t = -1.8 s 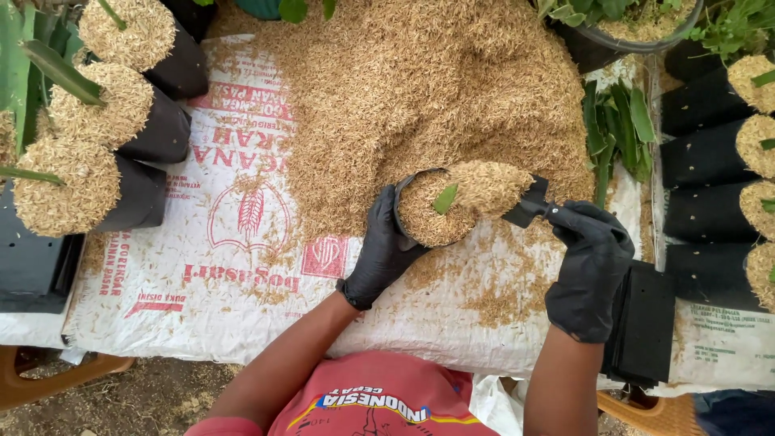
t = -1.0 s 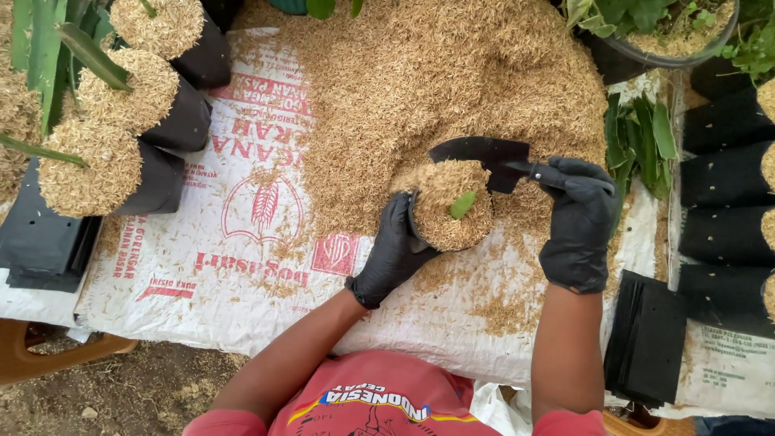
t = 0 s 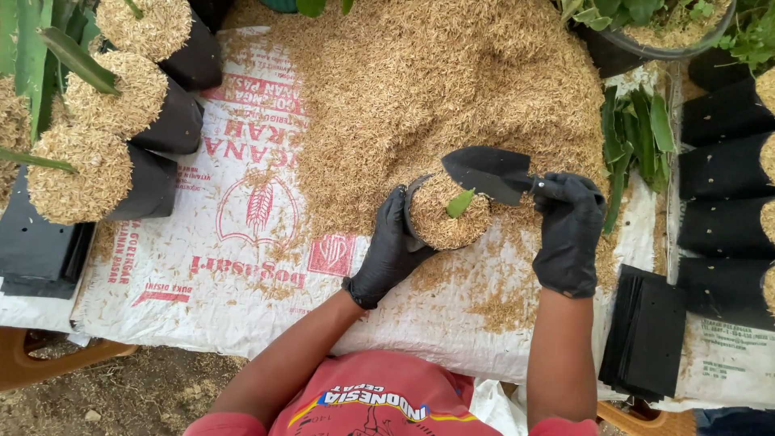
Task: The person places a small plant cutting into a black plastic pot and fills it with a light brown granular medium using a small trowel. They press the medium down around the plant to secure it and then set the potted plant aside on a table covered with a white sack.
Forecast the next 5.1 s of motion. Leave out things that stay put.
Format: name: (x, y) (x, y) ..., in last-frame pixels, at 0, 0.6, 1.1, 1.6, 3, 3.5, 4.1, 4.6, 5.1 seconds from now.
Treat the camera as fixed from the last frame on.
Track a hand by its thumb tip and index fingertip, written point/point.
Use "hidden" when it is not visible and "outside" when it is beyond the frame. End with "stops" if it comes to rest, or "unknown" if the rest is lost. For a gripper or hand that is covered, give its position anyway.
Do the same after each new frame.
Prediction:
small black trowel: (509, 177) (494, 212) (556, 262) (518, 209) (464, 256) (449, 251) (461, 260) (508, 266) (536, 233)
left hand: (445, 251)/(402, 189) (444, 252)/(398, 190) (444, 252)/(396, 191) (445, 254)/(398, 193) (452, 252)/(415, 189) (448, 249)/(411, 182) (457, 244)/(409, 175) (455, 247)/(406, 180) (448, 242)/(418, 185)
right hand: (565, 180)/(566, 180) (533, 239)/(530, 237) (622, 265)/(611, 269) (549, 211)/(553, 215) (536, 282)/(525, 274) (494, 286)/(491, 280) (509, 295)/(506, 287) (549, 310)/(545, 307) (592, 236)/(583, 239)

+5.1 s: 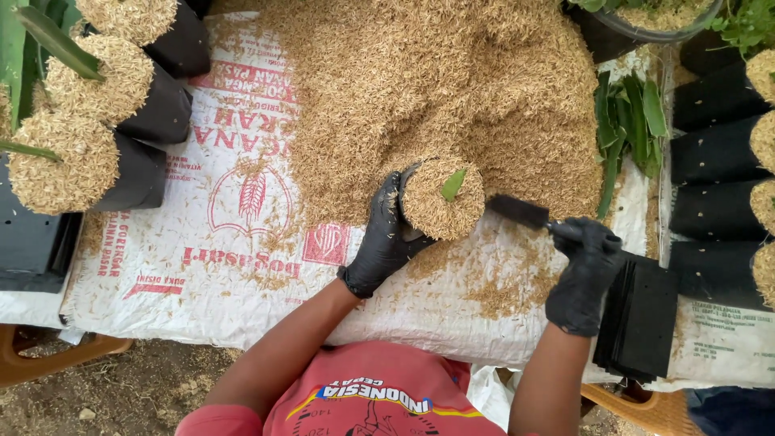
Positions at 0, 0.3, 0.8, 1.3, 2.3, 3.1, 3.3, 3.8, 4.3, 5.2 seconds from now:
small black trowel: (533, 217) (523, 191) (527, 161) (495, 142) (488, 113) (459, 161) (463, 158) (514, 163) (486, 199) (444, 233)
left hand: (446, 224)/(416, 167) (447, 227)/(413, 168) (449, 225)/(416, 165) (436, 241)/(406, 189) (444, 225)/(407, 164) (453, 228)/(409, 157) (451, 227)/(406, 162) (451, 231)/(407, 159) (450, 234)/(406, 162) (432, 231)/(417, 184)
right hand: (589, 218)/(580, 221) (553, 203)/(557, 196) (594, 174)/(582, 159) (564, 135)/(561, 128) (538, 94)/(530, 95) (488, 111)/(483, 120) (492, 116)/(483, 118) (569, 185)/(568, 195) (519, 234)/(510, 227) (490, 267)/(477, 265)

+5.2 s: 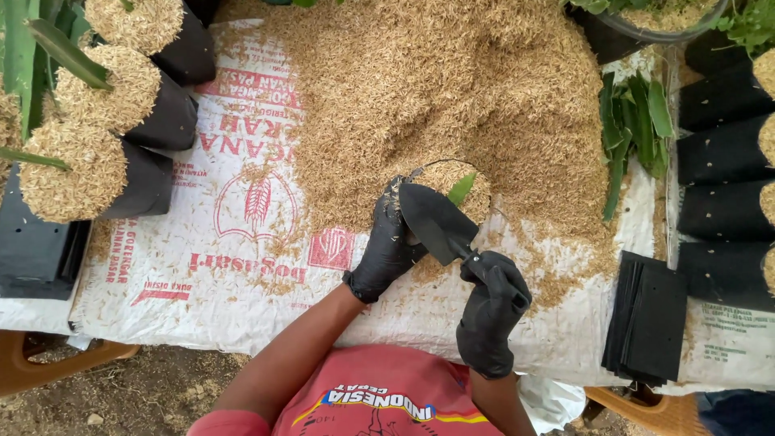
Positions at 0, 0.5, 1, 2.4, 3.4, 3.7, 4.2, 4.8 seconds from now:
small black trowel: (451, 236) (499, 217) (492, 157) (558, 247) (561, 232) (536, 230) (498, 248) (506, 181)
left hand: (439, 234)/(422, 187) (448, 235)/(419, 171) (454, 234)/(413, 170) (454, 230)/(423, 175) (453, 232)/(415, 174) (452, 234)/(412, 172) (455, 234)/(416, 171) (451, 241)/(410, 175)
right hand: (497, 269)/(484, 268) (529, 257)/(520, 262) (550, 157)/(550, 154) (616, 228)/(601, 249) (621, 265)/(621, 261) (573, 278)/(558, 281) (527, 296)/(520, 291) (562, 203)/(557, 200)

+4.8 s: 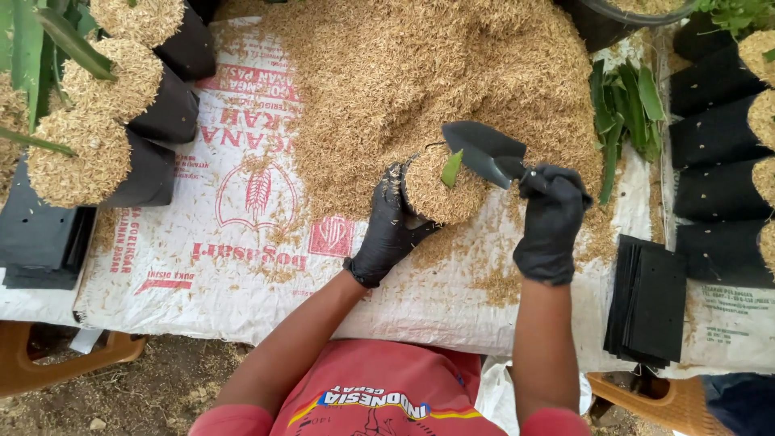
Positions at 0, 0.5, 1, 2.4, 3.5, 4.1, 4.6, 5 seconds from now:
small black trowel: (500, 163) (540, 160) (498, 229) (496, 231) (496, 231) (498, 234) (432, 223) (388, 206)
black plastic pot with husks and a green cutting: (442, 185) (440, 184) (439, 188) (97, 293) (73, 246) (77, 234) stops
left hand: (448, 223)/(406, 158) (451, 220)/(407, 154) (450, 226)/(404, 158) (162, 291)/(57, 330) (154, 256)/(85, 258) (155, 249)/(91, 241) (209, 271)/(153, 280) (261, 262)/(209, 273)
right hand: (556, 182)/(550, 180) (562, 197)/(572, 195) (491, 251)/(499, 244) (200, 300)/(160, 260) (506, 275)/(519, 253) (487, 267)/(506, 251) (449, 261)/(448, 249) (403, 219)/(402, 215)

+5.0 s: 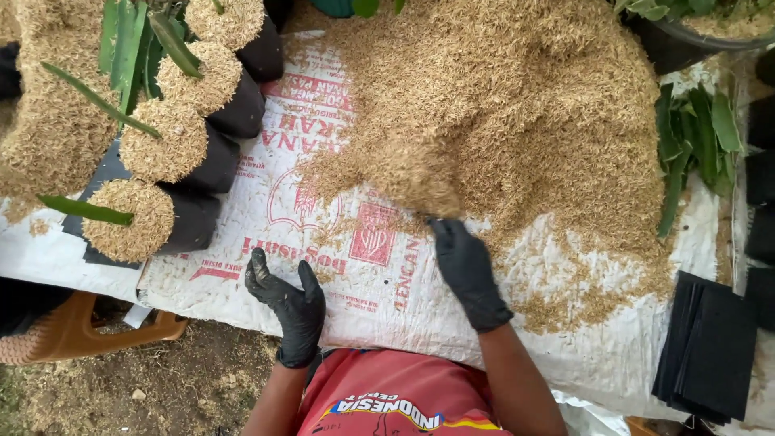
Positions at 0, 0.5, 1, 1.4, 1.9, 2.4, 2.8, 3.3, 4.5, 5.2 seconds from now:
small black trowel: (426, 217) (356, 217) (430, 163) (423, 195) (470, 200) (372, 251) (376, 241) (538, 224) (422, 316) (473, 239)
left hand: (300, 259)/(253, 265) (291, 257)/(251, 262) (294, 261)/(254, 247) (291, 261)/(257, 244) (295, 263)/(259, 244) (286, 266)/(256, 246) (272, 273)/(240, 257) (278, 264)/(239, 263) (284, 270)/(261, 250) (285, 269)/(265, 249)
right hand: (440, 230)/(440, 227) (370, 246)/(372, 241) (434, 175)/(433, 191) (431, 229)/(432, 226) (473, 213)/(473, 224) (391, 282)/(392, 276) (392, 271)/(396, 266) (530, 261)/(525, 268) (451, 342)/(449, 332) (491, 267)/(494, 260)

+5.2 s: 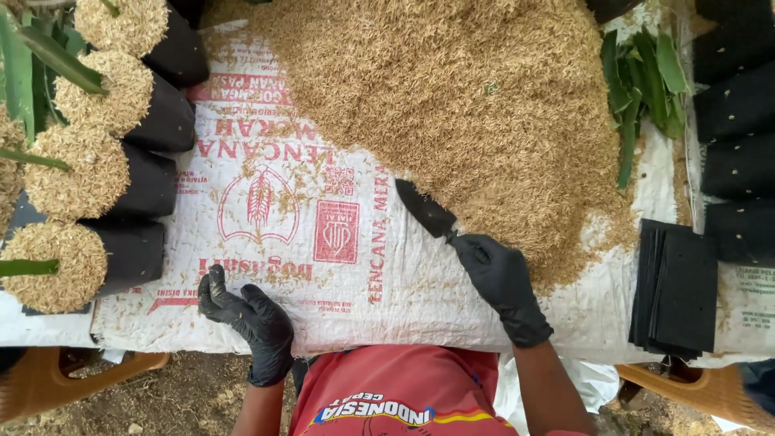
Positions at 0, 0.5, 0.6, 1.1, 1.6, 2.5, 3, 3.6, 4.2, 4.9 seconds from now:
small black trowel: (438, 222) (514, 157) (531, 136) (554, 148) (488, 226) (474, 273) (520, 271) stops
bunch of green plant cuttings: (643, 86) (643, 86) (643, 86) (643, 86) (643, 86) (643, 86) (643, 86) (643, 86) (649, 59) (641, 50)
left hand: (242, 288)/(217, 270) (240, 288)/(218, 269) (241, 287)/(218, 269) (242, 284)/(219, 265) (248, 282)/(226, 263) (250, 279)/(229, 261) stops
right hand: (458, 248)/(460, 241) (533, 187)/(532, 193) (550, 174)/(551, 181) (555, 184)/(550, 192) (501, 260)/(500, 259) (498, 311)/(500, 299) (633, 210)/(629, 214) (631, 152)/(635, 151) (625, 86)/(648, 98) (619, 77)/(639, 65)

